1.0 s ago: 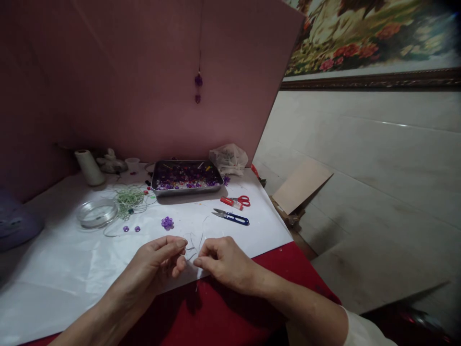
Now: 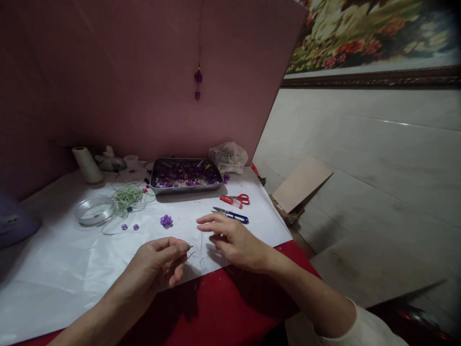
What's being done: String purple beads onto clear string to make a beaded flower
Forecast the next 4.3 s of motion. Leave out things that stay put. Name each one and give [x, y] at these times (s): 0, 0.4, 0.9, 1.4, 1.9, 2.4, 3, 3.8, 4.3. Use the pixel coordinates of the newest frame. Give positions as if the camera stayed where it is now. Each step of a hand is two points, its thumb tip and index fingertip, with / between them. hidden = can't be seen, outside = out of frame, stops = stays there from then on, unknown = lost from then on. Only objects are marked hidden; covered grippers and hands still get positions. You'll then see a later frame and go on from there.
thin clear string: [200, 248] [195, 246] [202, 245] [202, 246] [189, 244] [182, 255] [194, 250] [193, 245] [186, 245]
left hand: [194, 242]/[186, 254] [192, 243]/[186, 257] [198, 247]/[192, 263] [202, 250]/[197, 262] [188, 236]/[184, 244] [185, 233]/[182, 241] [199, 248]/[195, 262] [191, 238]/[185, 247] [188, 239]/[185, 245]
right hand: [216, 239]/[195, 234] [196, 231]/[197, 236] [206, 215]/[206, 221] [205, 217]/[204, 224] [187, 257]/[192, 269] [179, 287]/[189, 292] [200, 231]/[203, 243] [206, 233]/[197, 225] [187, 241]/[190, 240]

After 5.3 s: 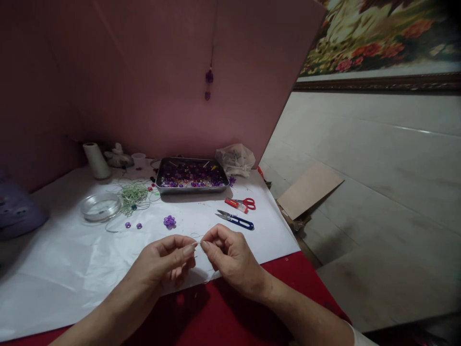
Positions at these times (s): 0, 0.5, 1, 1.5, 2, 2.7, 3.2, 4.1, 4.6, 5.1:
thin clear string: [198, 246] [198, 248] [197, 250] [197, 251] [197, 256] [194, 252] [193, 255] [191, 255] [194, 253] [199, 253]
left hand: [198, 244]/[198, 246] [199, 245]/[195, 256] [199, 245]/[194, 266] [196, 245]/[193, 269] [197, 248]/[198, 261] [194, 244]/[191, 257] [190, 240]/[188, 250] [191, 238]/[186, 250] [193, 246]/[191, 262] [196, 249]/[195, 263]
right hand: [203, 243]/[204, 250] [204, 244]/[204, 251] [202, 248]/[199, 253] [202, 251]/[197, 254] [204, 256]/[194, 254] [201, 255]/[201, 260] [205, 265]/[201, 269] [200, 259]/[193, 255] [201, 272]/[183, 270] [208, 255]/[201, 253]

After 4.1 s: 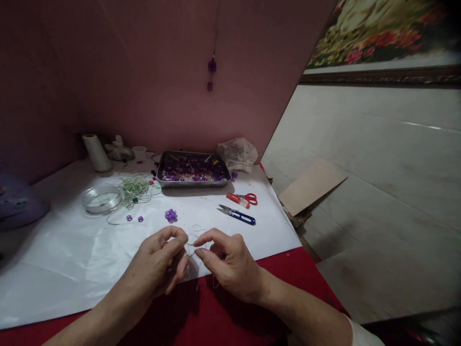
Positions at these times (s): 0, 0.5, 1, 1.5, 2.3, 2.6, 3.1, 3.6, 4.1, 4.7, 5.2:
thin clear string: [192, 249] [195, 246] [200, 246] [197, 250] [196, 251] [197, 247] [198, 251] [204, 253] [204, 253] [204, 249] [203, 240]
left hand: [192, 232]/[187, 244] [194, 240]/[192, 256] [197, 243]/[196, 257] [195, 242]/[196, 253] [195, 235]/[188, 249] [195, 236]/[190, 251] [199, 238]/[195, 254] [202, 247]/[200, 255] [203, 247]/[200, 255] [203, 242]/[198, 257] [195, 236]/[186, 253]
right hand: [201, 252]/[194, 248] [202, 266]/[184, 263] [209, 249]/[202, 246] [201, 257]/[203, 255] [212, 264]/[200, 269] [208, 246]/[202, 254] [199, 242]/[199, 247] [206, 234]/[212, 243] [203, 235]/[211, 244] [203, 233]/[204, 242] [237, 225]/[235, 230]

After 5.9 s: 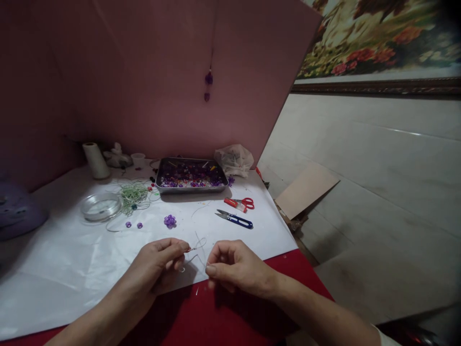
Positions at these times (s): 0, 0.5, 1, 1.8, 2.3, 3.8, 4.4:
thin clear string: [200, 250] [200, 255] [198, 250] [200, 241] [200, 242] [192, 239] [191, 240]
left hand: [192, 241]/[182, 262] [192, 238]/[180, 256] [204, 249]/[195, 260] [194, 249]/[201, 250] [192, 245]/[195, 245] [183, 237]/[177, 238] [185, 239]/[193, 233]
right hand: [204, 270]/[207, 272] [257, 291]/[251, 293] [194, 234]/[193, 238] [199, 226]/[198, 229] [200, 230]/[199, 235] [189, 225]/[189, 230] [188, 232]/[192, 235]

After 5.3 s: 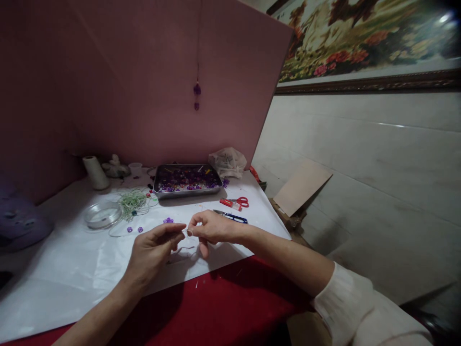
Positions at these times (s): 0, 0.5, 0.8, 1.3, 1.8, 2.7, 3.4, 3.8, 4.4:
thin clear string: [187, 235] [187, 237] [186, 240] [185, 243] [183, 246] [183, 246] [189, 241] stops
left hand: [185, 233]/[185, 226] [187, 234]/[185, 228] [185, 234]/[184, 226] [186, 233]/[184, 235] [183, 233]/[181, 237] [184, 232]/[181, 240] [188, 236]/[185, 243] [192, 238]/[189, 243] [189, 234]/[187, 238]
right hand: [190, 234]/[189, 236] [190, 237]/[189, 238] [192, 244]/[193, 244] [191, 242]/[190, 242] [188, 245]/[187, 248] [189, 242]/[191, 245] [205, 237]/[182, 236] [194, 231]/[188, 234] [193, 233]/[190, 237]

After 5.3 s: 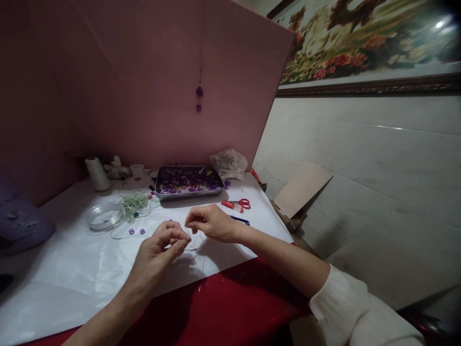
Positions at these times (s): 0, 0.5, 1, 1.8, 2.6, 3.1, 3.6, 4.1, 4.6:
thin clear string: [192, 239] [196, 235] [183, 241] [190, 246] [193, 245] stops
left hand: [190, 238]/[188, 243] [182, 231]/[180, 234] [180, 228]/[177, 228] [185, 235]/[183, 236] [192, 242]/[190, 247] stops
right hand: [189, 225]/[186, 228] [199, 217]/[194, 217] [174, 261]/[173, 260] [206, 238]/[203, 246] [205, 247]/[195, 242] [200, 248]/[193, 249] [198, 252]/[196, 233] [194, 254]/[192, 225] [192, 253]/[191, 227]

